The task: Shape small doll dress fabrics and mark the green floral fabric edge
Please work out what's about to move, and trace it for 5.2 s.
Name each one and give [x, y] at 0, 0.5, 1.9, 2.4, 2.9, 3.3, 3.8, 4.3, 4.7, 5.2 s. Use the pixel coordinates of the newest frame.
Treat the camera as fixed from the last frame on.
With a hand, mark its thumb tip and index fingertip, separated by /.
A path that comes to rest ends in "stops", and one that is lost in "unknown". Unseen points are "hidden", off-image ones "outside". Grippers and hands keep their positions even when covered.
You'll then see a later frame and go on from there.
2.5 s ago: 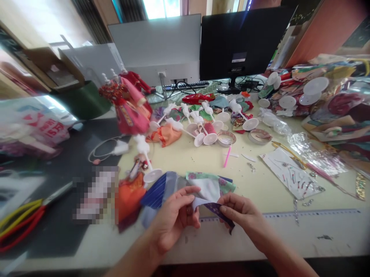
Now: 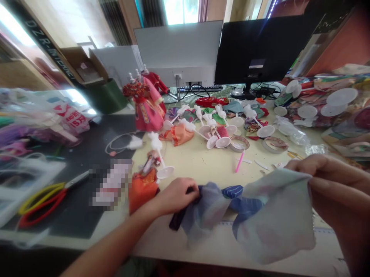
purple patterned fabric strip: [179, 216] [193, 159] [120, 160] [150, 137] [156, 143] stops
green floral and blue striped doll dress fabric: [254, 212] [239, 169] hidden hidden [203, 195] [209, 200] [205, 187] [205, 189] [206, 189] [208, 190]
left hand: [197, 190]/[200, 196] [187, 137]/[187, 139] [116, 141]/[110, 136] [142, 119]/[141, 118] [159, 154]/[162, 147] [182, 224]/[187, 206] [159, 204]/[169, 194] [161, 211]/[171, 206] [169, 220]/[173, 222] [169, 218]/[170, 226]
right hand: [299, 171]/[298, 174] [255, 206]/[252, 197] unknown

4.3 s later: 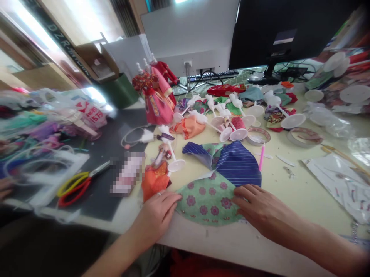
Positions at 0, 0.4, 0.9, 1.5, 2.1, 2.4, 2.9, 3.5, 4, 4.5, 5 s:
green floral and blue striped doll dress fabric: [219, 185] [219, 185] [223, 185] [230, 183] [231, 192] [224, 176] [227, 169] stops
pink marking pen: [261, 158] [261, 158] [261, 158] [261, 158] [261, 158] [261, 158] [263, 160] [238, 173] [239, 160] [245, 155] [246, 156]
left hand: [173, 203]/[183, 199] [181, 213]/[185, 215] [180, 210]/[182, 218] [199, 198]/[200, 203] [203, 173]/[207, 173] [202, 157]/[204, 155] [212, 167]/[213, 172] [210, 177]/[216, 177] [209, 180]/[214, 180] [208, 181]/[212, 183] [208, 180]/[210, 182]
right hand: [243, 203]/[236, 208] [245, 206]/[237, 206] [246, 206]/[237, 206] [244, 209]/[239, 212] [219, 159]/[219, 154] [225, 140]/[223, 138] [274, 157]/[263, 159] [240, 182]/[231, 182] [240, 175]/[234, 173] [249, 169]/[241, 168] [244, 171]/[237, 166]

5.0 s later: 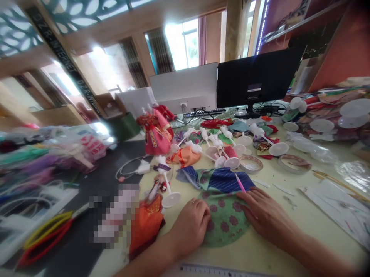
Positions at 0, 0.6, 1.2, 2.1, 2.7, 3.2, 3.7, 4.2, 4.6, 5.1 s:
pink marking pen: [242, 186] [239, 204] [237, 215] [239, 240] stops
left hand: [206, 217]/[209, 220] [210, 216]/[210, 218] [215, 211]/[209, 204] [214, 209]/[211, 202] stops
right hand: [244, 204]/[236, 198] [247, 216]/[232, 208] [245, 226]/[228, 218] [243, 242]/[230, 240] stops

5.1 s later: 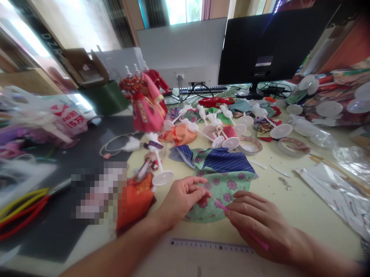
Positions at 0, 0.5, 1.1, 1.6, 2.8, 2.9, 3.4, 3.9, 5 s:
pink marking pen: [240, 225] [240, 224] [241, 225] [241, 225] [226, 246] [228, 241] [230, 238] [228, 240] [224, 242]
left hand: [210, 189]/[207, 181] [210, 190]/[208, 183] [210, 189]/[208, 183] [210, 191]/[209, 184] [183, 207]/[184, 206] [184, 207]/[183, 205] [183, 211]/[182, 209] [186, 210]/[181, 211] [197, 208]/[193, 216]
right hand: [239, 220]/[225, 219] [239, 220]/[225, 217] [240, 219]/[225, 217] [240, 220]/[226, 218] [227, 240]/[212, 241] [228, 237]/[214, 238] [229, 234]/[215, 237] [228, 237]/[215, 239] [220, 240]/[211, 243]

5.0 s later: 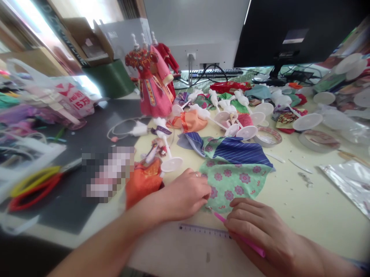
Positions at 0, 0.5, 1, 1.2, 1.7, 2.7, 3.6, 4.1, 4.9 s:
green floral and blue striped doll dress fabric: [234, 171] [234, 171] [234, 171] [234, 171] [234, 171] [234, 171] [227, 173] [224, 177] [221, 177]
pink marking pen: [239, 235] [239, 234] [240, 235] [239, 235] [239, 234] [245, 244] [254, 172] [244, 177] [343, 154]
left hand: [207, 197]/[203, 204] [210, 200]/[204, 204] [213, 203]/[205, 202] [214, 202]/[206, 202] [214, 203]/[206, 202] [213, 200]/[207, 202] [204, 177]/[213, 171] [201, 175]/[213, 169] [207, 177]/[212, 170]
right hand: [235, 232]/[224, 233] [238, 230]/[225, 234] [239, 231]/[226, 234] [239, 231]/[226, 234] [238, 230]/[225, 233] [245, 239]/[232, 246] [253, 184]/[239, 175] [250, 187]/[234, 181] [326, 151]/[323, 161]

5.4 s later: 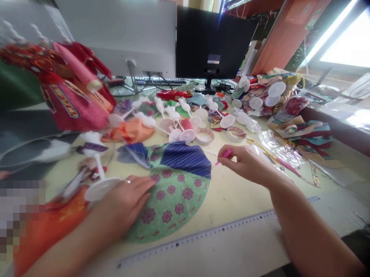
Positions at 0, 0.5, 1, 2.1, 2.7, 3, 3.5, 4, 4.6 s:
pink marking pen: [224, 156] [223, 157] [224, 157] [227, 155] [189, 199] [184, 210] [177, 199] [174, 213] [172, 210]
left hand: [150, 193]/[155, 184] [149, 193]/[156, 184] [149, 192]/[155, 184] [148, 192]/[155, 185] [139, 186]/[150, 181] [139, 185]/[150, 181] [137, 186]/[147, 182] [140, 196]/[140, 205] [141, 205]/[136, 213]
right hand: [220, 158]/[221, 162] [219, 159]/[220, 164] [219, 159]/[221, 164] [220, 157]/[222, 162] [184, 202]/[183, 204] [181, 214]/[176, 217] [176, 202]/[169, 200] [176, 217]/[165, 216] [173, 213]/[164, 214]

